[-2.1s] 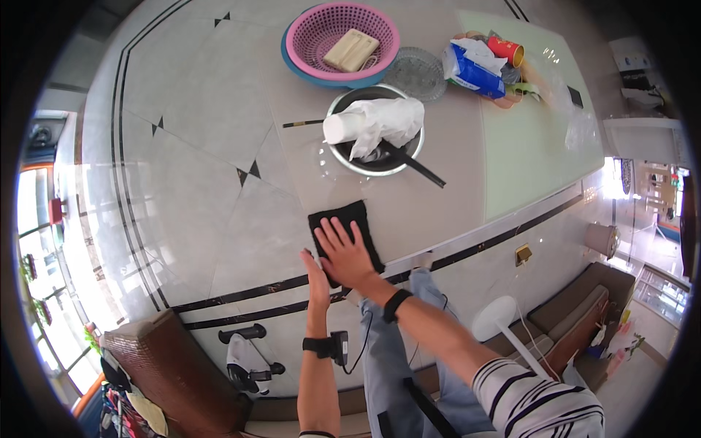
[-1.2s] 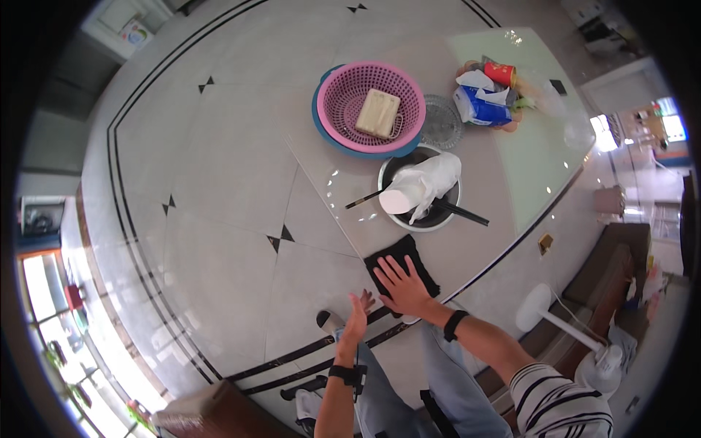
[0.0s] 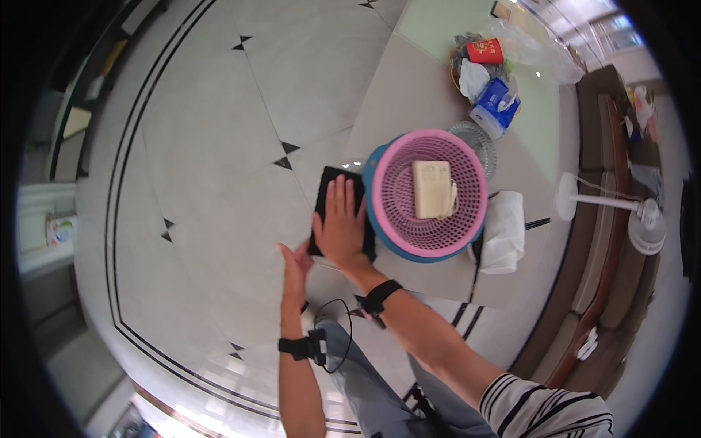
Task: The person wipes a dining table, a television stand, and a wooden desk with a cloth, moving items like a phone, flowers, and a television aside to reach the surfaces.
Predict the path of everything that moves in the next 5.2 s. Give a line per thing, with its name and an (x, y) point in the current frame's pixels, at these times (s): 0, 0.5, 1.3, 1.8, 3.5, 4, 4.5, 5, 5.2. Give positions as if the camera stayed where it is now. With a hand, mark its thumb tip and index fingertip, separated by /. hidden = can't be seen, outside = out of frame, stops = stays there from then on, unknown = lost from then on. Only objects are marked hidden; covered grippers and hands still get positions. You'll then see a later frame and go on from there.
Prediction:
black cloth: (343, 214) (351, 198) (395, 136) (428, 129) (414, 65) (483, 34) (474, 24) (443, 6) (456, 32)
left hand: (277, 245)/(310, 240) (287, 208)/(317, 232) (341, 60)/(348, 77) (399, 38)/(399, 43) outside outside outside outside outside
right hand: (316, 214)/(334, 181) (321, 198)/(344, 166) (382, 113)/(417, 124) (437, 114)/(460, 135) (408, 59)/(432, 74) (484, 32)/(502, 44) (474, 23)/(492, 33) (437, 0)/(455, 10) (460, 37)/(475, 48)

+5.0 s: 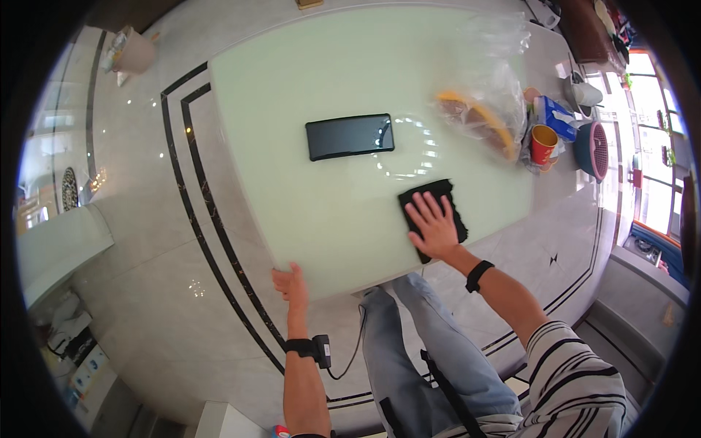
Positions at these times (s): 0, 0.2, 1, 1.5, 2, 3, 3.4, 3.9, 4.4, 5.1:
black cloth: (433, 219) (478, 182) (401, 219) (382, 198) (352, 244) (296, 148) (278, 115) (342, 216) (299, 140) (261, 123)
black smartphone: (349, 137) (349, 137) (349, 137) (349, 137) (267, 112) (413, 115) stops
left hand: (291, 257)/(269, 269) (298, 256)/(275, 268) (245, 198)/(245, 202) (248, 183)/(246, 196) (265, 141)/(231, 116) (292, 47)/(288, 22) (276, 40)/(271, 43) (278, 39)/(271, 44) (314, 32)/(303, 39) (341, 29)/(323, 31)
right hand: (411, 232)/(408, 204) (461, 173)/(475, 152) (375, 214)/(390, 185) (353, 185)/(377, 161) (328, 230)/(355, 211) unknown

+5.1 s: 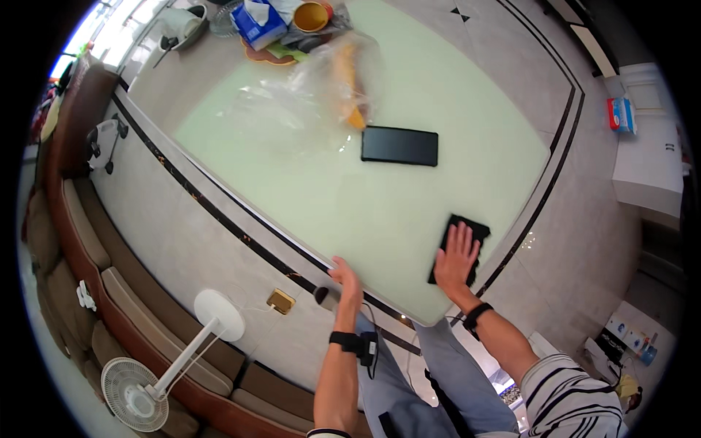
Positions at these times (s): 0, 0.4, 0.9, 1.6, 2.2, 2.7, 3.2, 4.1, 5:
black cloth: (459, 252) (361, 225) (342, 222) (244, 87) (217, 83) (212, 82) (189, 102) (143, 93) hidden
left hand: (325, 255)/(324, 268) (318, 255)/(321, 261) (198, 143)/(179, 133) (198, 142)/(183, 131) (159, 115)/(149, 108) (160, 108)/(151, 99) (159, 106)/(150, 99) (140, 85)/(149, 92) unknown
right hand: (425, 245)/(438, 219) (335, 223)/(352, 195) (325, 214)/(347, 193) (230, 82)/(249, 63) (206, 80)/(220, 60) (202, 80)/(216, 60) (178, 102)/(191, 82) (134, 96)/(143, 79) unknown

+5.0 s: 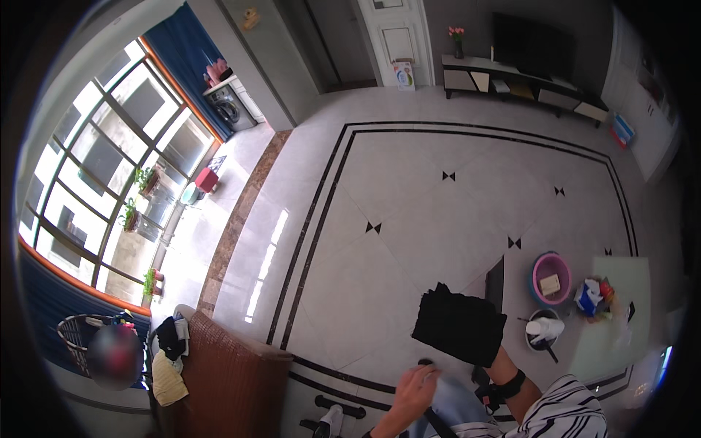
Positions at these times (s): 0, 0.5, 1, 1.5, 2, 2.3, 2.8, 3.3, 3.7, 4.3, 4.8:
black cloth: (459, 325) (408, 193) (400, 101) (420, 65) (462, 45) (473, 43) (481, 38) (492, 52) (487, 67) (454, 60) (461, 60)
glass vase of pink tulips: (458, 44) (458, 44) (458, 44) (458, 44) (458, 44) (458, 44) (458, 44) (458, 44) (454, 47) (435, 35) (433, 37)
left hand: (438, 378)/(445, 366) (315, 241)/(319, 240) (338, 134)/(328, 140) (361, 81)/(361, 82) (416, 44)/(409, 44) (427, 42)/(425, 41) (442, 45)/(440, 45) (463, 51)/(452, 46) (460, 55)/(458, 52) (438, 44)/(432, 40) (435, 44)/(427, 42)
right hand: (454, 324)/(443, 306) (392, 196)/(388, 173) (384, 109)/(387, 96) (404, 69)/(410, 61) (453, 49)/(458, 43) (466, 46)/(469, 41) (476, 40)/(477, 38) (487, 51)/(491, 53) (483, 67)/(488, 65) (450, 60)/(450, 58) (457, 61)/(459, 58)

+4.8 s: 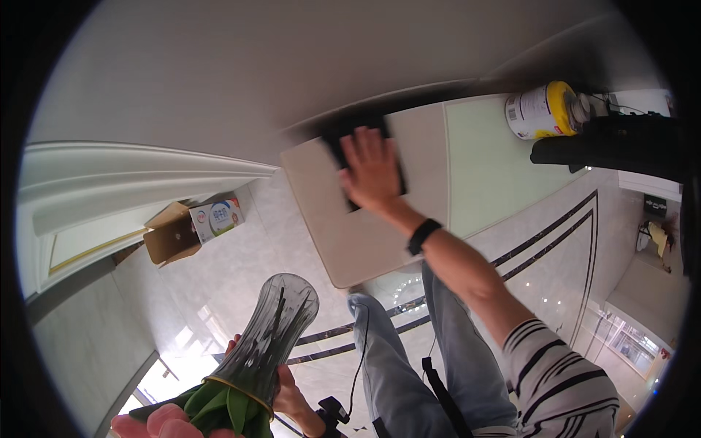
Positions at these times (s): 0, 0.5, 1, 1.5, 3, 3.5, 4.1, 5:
black cloth: (365, 159) (504, 177) (328, 189) (477, 127) (387, 222) (514, 170) (536, 165) (575, 163)
glass vase of pink tulips: (243, 383) (308, 337) (331, 283) (325, 284) (466, 276) (507, 258) (538, 301) (538, 301)
left hand: (275, 358)/(221, 354) (316, 327)/(246, 322) (318, 311)/(253, 303) (318, 319)/(259, 298) (333, 279)/(300, 269) (347, 266)/(308, 263) (488, 239)/(488, 217) (560, 194)/(568, 174)
right hand: (345, 170)/(349, 136) (493, 180)/(505, 159) (312, 218)/(302, 185) (457, 123)/(470, 102) (373, 246)/(366, 214) (503, 174)/(510, 150) (529, 161)/(529, 145) (571, 161)/(575, 143)

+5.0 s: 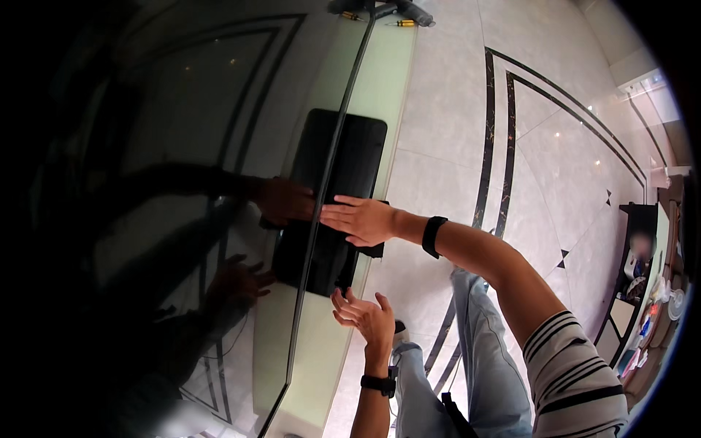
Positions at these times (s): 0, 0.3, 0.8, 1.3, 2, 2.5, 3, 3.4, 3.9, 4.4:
black cloth: (356, 228) (369, 147) (476, 97) hidden hidden hidden hidden hidden hidden hidden
left hand: (375, 295)/(346, 288) (378, 270)/(345, 261) unknown
right hand: (346, 239)/(323, 218) (364, 153)/(351, 129) (492, 88)/(479, 83) unknown

